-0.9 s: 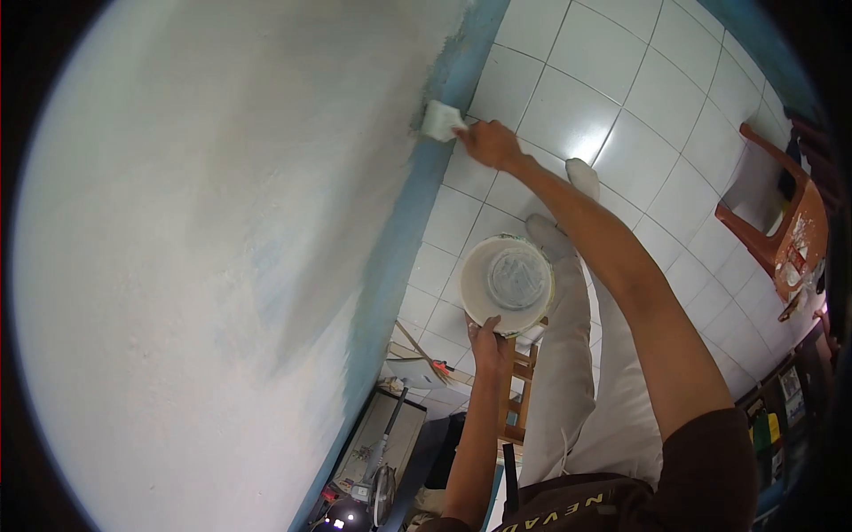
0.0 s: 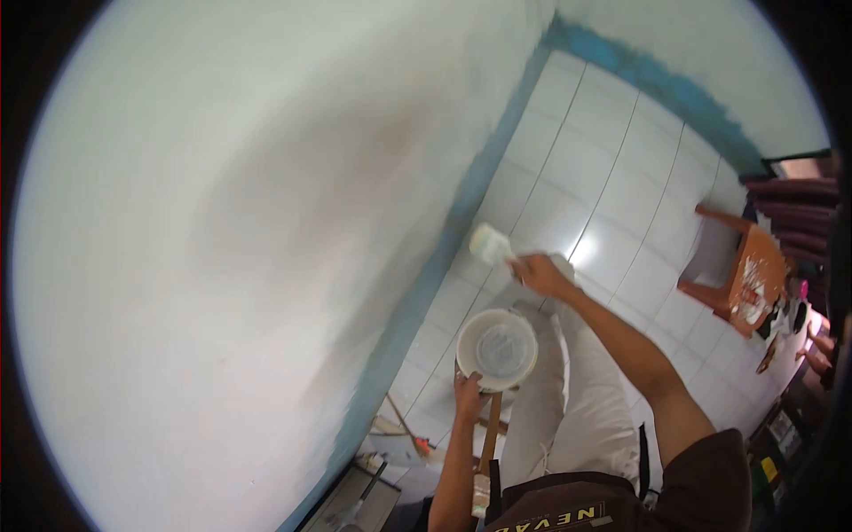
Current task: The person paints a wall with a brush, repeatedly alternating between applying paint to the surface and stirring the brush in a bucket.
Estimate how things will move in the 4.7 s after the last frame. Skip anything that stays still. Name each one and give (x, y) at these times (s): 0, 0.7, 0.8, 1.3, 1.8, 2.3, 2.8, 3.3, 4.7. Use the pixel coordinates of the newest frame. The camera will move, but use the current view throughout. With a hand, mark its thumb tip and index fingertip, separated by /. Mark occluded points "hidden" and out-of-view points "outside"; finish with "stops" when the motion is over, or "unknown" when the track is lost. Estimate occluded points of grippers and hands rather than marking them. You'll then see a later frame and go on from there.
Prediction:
white paint brush: (495, 249) (613, 429) (626, 458) outside (723, 464) (702, 445) (717, 449) (711, 472) outside
white paint bucket: (497, 350) (497, 496) (507, 506) (604, 489) (710, 424) (718, 415) (705, 436) (695, 458) outside
left hand: (479, 375)/(468, 355) (470, 488)/(486, 442) (476, 500)/(491, 455) (604, 420)/(603, 385) (754, 337)/(712, 277) (779, 304)/(735, 268) (735, 361)/(665, 265) (725, 384)/(657, 341) outside/(624, 527)
right hand: (508, 263)/(517, 278) (635, 450)/(625, 431) (657, 476)/(648, 454) outside (765, 443)/(723, 456) (755, 421)/(723, 428) (763, 415)/(749, 416) (757, 437)/(751, 436) outside

